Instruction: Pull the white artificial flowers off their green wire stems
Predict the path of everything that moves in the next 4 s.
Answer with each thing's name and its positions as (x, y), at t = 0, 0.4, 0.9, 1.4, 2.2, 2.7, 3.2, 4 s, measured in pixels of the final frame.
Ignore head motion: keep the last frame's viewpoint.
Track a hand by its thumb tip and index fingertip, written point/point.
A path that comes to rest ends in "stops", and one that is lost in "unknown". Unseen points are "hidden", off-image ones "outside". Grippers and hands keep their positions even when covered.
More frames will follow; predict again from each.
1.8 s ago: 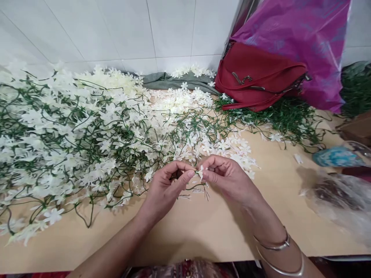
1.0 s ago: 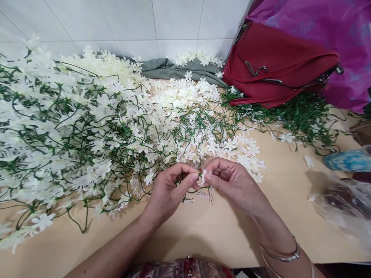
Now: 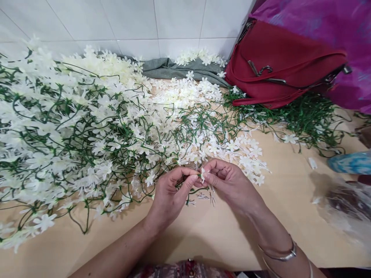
green wire stem: (189, 184) (190, 185) (193, 189) (192, 183) (189, 187) (192, 187) (193, 184) (197, 177)
white artificial flower: hidden hidden hidden (205, 175) (195, 163) (197, 161) (201, 157) (213, 161)
left hand: (197, 176)/(200, 180) (198, 177)/(200, 180) (191, 181)/(203, 180) (199, 177)/(208, 167) (192, 166)/(192, 164) (195, 162)/(197, 160) (198, 159)/(199, 156) (207, 166)/(214, 159)
right hand: (202, 173)/(204, 175) (203, 174)/(205, 174) (218, 153)/(214, 153) (206, 172)/(206, 172) (220, 158)/(214, 160) (221, 158)/(223, 156) (219, 161)/(219, 161) (211, 167)/(215, 172)

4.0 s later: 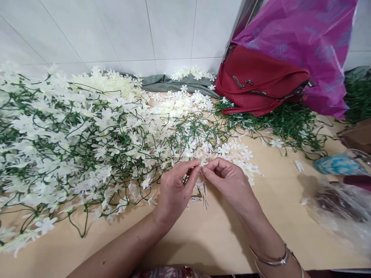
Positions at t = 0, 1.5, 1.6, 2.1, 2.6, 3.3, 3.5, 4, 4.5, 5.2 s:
green wire stem: (188, 179) (187, 180) (186, 182) (182, 168) (187, 168) (188, 169) (189, 172) (188, 175) (186, 177) (187, 179)
white artificial flower: (202, 164) (204, 167) (203, 165) (206, 177) (206, 170) (207, 169) (205, 169) (206, 171) (199, 174) (200, 175)
left hand: (197, 169)/(203, 163) (196, 176)/(203, 171) (195, 173)/(201, 166) (176, 155)/(177, 143) (195, 166)/(198, 156) (191, 170)/(198, 167) (191, 172)/(200, 168) (192, 172)/(200, 169) (193, 174)/(195, 177) (196, 176)/(200, 179)
right hand: (201, 169)/(204, 174) (208, 168)/(207, 165) (209, 166)/(206, 164) (204, 173)/(205, 174) (205, 169)/(206, 169) (207, 167)/(206, 166) (205, 168)/(206, 167) (206, 170)/(205, 168) (197, 172)/(200, 174) (198, 174)/(202, 175)

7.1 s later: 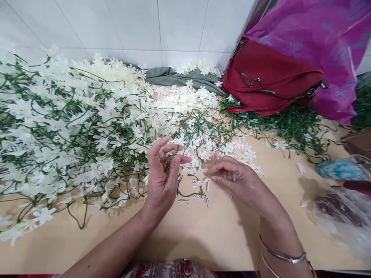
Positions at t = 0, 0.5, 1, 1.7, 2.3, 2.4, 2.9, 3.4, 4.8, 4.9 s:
green wire stem: (179, 171) (182, 171) (185, 173) (185, 180) (187, 178) (187, 178) (186, 179) (186, 177) (181, 172) (180, 171)
white artificial flower: hidden hidden (191, 158) (197, 161) (203, 164) (202, 162) (199, 159) (199, 157) (190, 188) (184, 190)
left hand: (180, 158)/(171, 140) (180, 158)/(188, 151) (192, 164)/(196, 153) (194, 158)/(196, 162) (195, 168)/(203, 165) (195, 167)/(201, 164) (194, 163)/(198, 161) (195, 161)/(198, 159) (188, 156)/(196, 149) (187, 154)/(193, 144)
right hand: (212, 174)/(211, 177) (228, 157)/(224, 160) (210, 160)/(209, 165) (202, 172)/(203, 171) (198, 170)/(204, 173) (198, 168)/(203, 172) (196, 165)/(200, 168) (202, 161)/(200, 165) (188, 185)/(194, 192) (183, 187)/(190, 194)

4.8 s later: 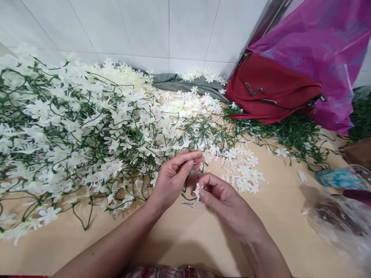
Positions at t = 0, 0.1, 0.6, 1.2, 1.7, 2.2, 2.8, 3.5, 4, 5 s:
white artificial flower: (197, 192) (191, 193) (210, 176) (216, 163) (210, 168) (208, 171) (201, 171) (198, 169) hidden hidden
left hand: (196, 160)/(203, 154) (194, 158)/(200, 149) (203, 175)/(208, 173) (195, 165)/(195, 166) (200, 172)/(206, 170) (199, 173)/(203, 174) (197, 172)/(197, 177) (196, 172)/(198, 177) (184, 157)/(188, 148) (189, 164)/(195, 156)
right hand: (196, 189)/(200, 196) (191, 190)/(196, 198) (208, 174)/(211, 181) (216, 162)/(216, 164) (209, 168)/(208, 170) (207, 170)/(208, 174) (200, 169)/(201, 174) (198, 169)/(201, 173) (219, 159)/(218, 160) unknown

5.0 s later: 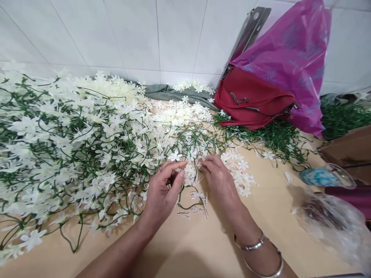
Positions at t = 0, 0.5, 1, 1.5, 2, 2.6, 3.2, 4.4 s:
green wire stem: (180, 185) (180, 187) (180, 189) (182, 190) (186, 191) (185, 190) (183, 191) (179, 175)
white artificial flower: hidden (190, 178) (184, 168) (191, 174) (194, 174) (194, 170) (196, 171) (213, 169)
left hand: (182, 173)/(187, 164) (189, 176)/(194, 172) (181, 166)/(182, 172) (190, 173)/(190, 175) (195, 175)/(196, 173) (195, 174)/(192, 172) (193, 172)/(192, 173) (183, 165)/(177, 143)

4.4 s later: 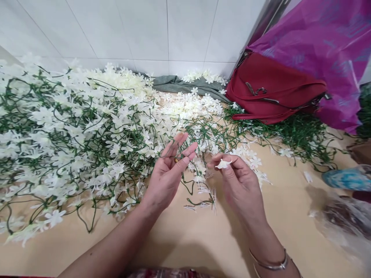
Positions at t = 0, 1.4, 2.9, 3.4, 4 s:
green wire stem: (187, 168) (196, 166) (190, 172) stops
white artificial flower: (223, 164) (232, 166) (219, 172) (212, 176) (207, 172)
left hand: (191, 158)/(186, 135) (201, 173)/(208, 152) (199, 164)/(200, 164) (203, 169)/(203, 170) (201, 171)/(202, 172)
right hand: (222, 162)/(219, 164) (229, 168)/(229, 163) (219, 169)/(219, 173) (211, 172)/(212, 176) (206, 169)/(207, 175)

